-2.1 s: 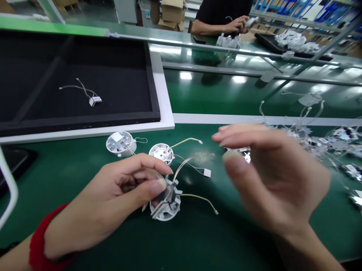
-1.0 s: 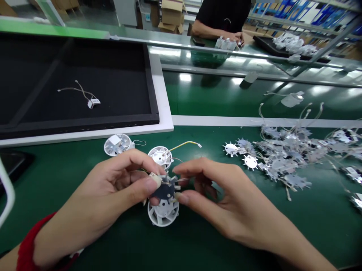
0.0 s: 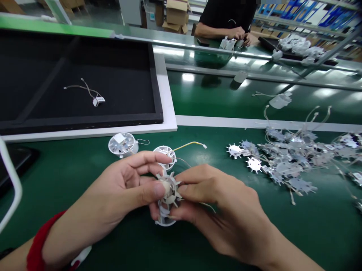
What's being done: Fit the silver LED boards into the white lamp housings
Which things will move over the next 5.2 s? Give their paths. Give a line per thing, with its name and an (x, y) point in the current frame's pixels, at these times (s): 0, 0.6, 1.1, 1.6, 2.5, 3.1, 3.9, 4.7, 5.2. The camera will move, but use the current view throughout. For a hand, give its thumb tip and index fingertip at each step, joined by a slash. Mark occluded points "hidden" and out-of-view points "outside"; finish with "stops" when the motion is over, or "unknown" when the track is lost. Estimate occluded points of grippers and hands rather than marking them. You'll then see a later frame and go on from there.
white round lamp housing: (165, 212) (165, 212) (165, 212) (165, 212) (165, 212) (165, 207) (165, 206) (166, 202) (163, 199)
silver star-shaped LED board: (169, 190) (168, 192) (164, 185) (164, 189) (167, 200) (166, 207) (166, 205) (165, 201) (161, 196)
right hand: (169, 208)/(175, 211) (173, 192)/(172, 198) (197, 180)/(170, 183) (187, 184)/(175, 197) (177, 193)/(180, 212) (178, 201)/(184, 212) (186, 196)/(184, 210) (196, 201)/(197, 212) (182, 200)/(185, 207)

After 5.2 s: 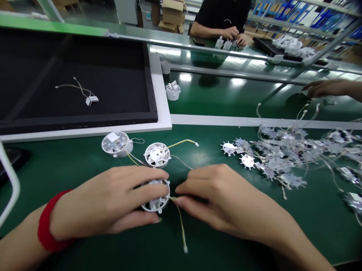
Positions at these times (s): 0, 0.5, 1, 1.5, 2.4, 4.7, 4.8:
white round lamp housing: (155, 196) (139, 186) (132, 199) (142, 203) (141, 154) stops
silver star-shaped LED board: (154, 194) (137, 181) (132, 195) (142, 200) (141, 151) stops
white round lamp housing: (157, 155) (157, 155) (157, 155) (179, 145) (180, 171) (177, 199) (177, 199)
left hand: (158, 206)/(165, 194) (138, 200)/(149, 179) (134, 207)/(148, 192) (139, 210)/(156, 206) (145, 186)/(155, 159) (151, 201)/(153, 163) (155, 206)/(162, 168)
right hand: (176, 197)/(179, 204) (193, 149)/(195, 170) (168, 172)/(168, 148) (174, 157)/(174, 133) (167, 198)/(171, 150) unknown

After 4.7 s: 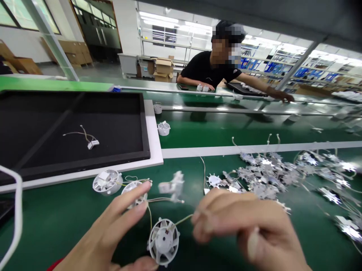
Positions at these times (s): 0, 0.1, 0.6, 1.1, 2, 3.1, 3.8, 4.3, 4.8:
silver star-shaped LED board: (174, 185) (136, 245) (143, 208) (159, 233) (153, 222) (150, 229) (150, 229) (152, 231) (155, 229)
left hand: (141, 248)/(143, 205) (144, 252)/(151, 209) (147, 214)/(150, 188) (151, 270)/(158, 217) (155, 229)/(146, 221) (152, 209)/(154, 208) (147, 213)/(156, 208) (155, 215)/(161, 217) (158, 218)/(155, 212)
right hand: (241, 231)/(199, 224) (209, 267)/(161, 264) (191, 192)/(181, 190) (148, 246)/(160, 222) (168, 222)/(165, 223) (150, 242)/(147, 232) (163, 229)/(152, 243) (171, 220)/(167, 240) (175, 227)/(168, 249)

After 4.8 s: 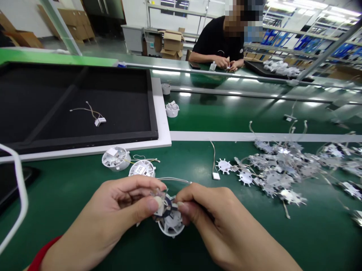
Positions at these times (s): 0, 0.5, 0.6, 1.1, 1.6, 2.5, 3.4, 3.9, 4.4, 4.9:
white round lamp housing: (171, 220) (171, 220) (171, 220) (171, 220) (176, 218) (175, 209) stops
silver star-shaped LED board: (165, 205) (171, 196) (173, 189) (179, 184) (180, 186) (180, 203) (176, 207) stops
left hand: (169, 196)/(165, 190) (171, 197)/(164, 181) (172, 203)/(165, 181) (166, 221)/(173, 177) (167, 214)/(180, 197) (168, 221)/(170, 203) (166, 211)/(178, 198) (168, 213)/(183, 199) (166, 211)/(184, 203) (164, 217)/(175, 218)
right hand: (185, 205)/(178, 224) (181, 193)/(177, 210) (184, 189)/(181, 204) (183, 184)/(184, 197) (184, 188)/(186, 202) (187, 201)/(189, 213) (184, 208)/(192, 214) (187, 206)/(189, 214) (194, 206)/(191, 219) (184, 217)/(184, 211)

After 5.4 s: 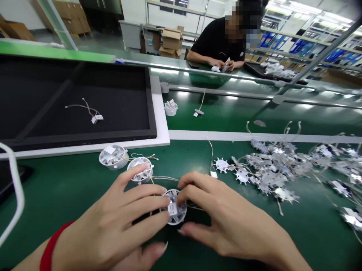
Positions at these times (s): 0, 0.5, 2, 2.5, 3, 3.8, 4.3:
white round lamp housing: (173, 207) (180, 205) (164, 156) stops
silver star-shaped LED board: (173, 207) (185, 203) (164, 153) stops
white round lamp housing: (165, 87) (165, 87) (165, 87) (166, 90) (174, 80) (201, 235) (201, 235)
silver star-shaped LED board: (199, 112) (199, 112) (185, 90) (164, 80) (165, 74) (195, 199) (168, 219)
left hand: (159, 226)/(168, 222) (132, 190)/(146, 192) (136, 193)/(149, 207) unknown
right hand: (179, 227)/(178, 207) (178, 226)/(177, 189) (178, 81)/(181, 84) (157, 73)/(160, 78) (163, 52)/(163, 61) (196, 196)/(198, 207) (195, 206)/(184, 196)

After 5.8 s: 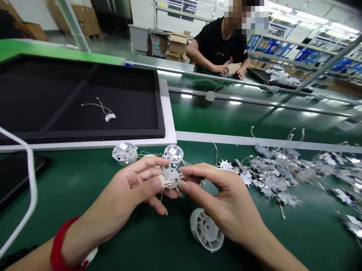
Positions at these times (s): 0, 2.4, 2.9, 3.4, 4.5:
white round lamp housing: (207, 229) (207, 229) (207, 229) (210, 227) (192, 234)
silver star-shaped LED board: (170, 178) hidden (190, 184) (238, 234) (211, 216)

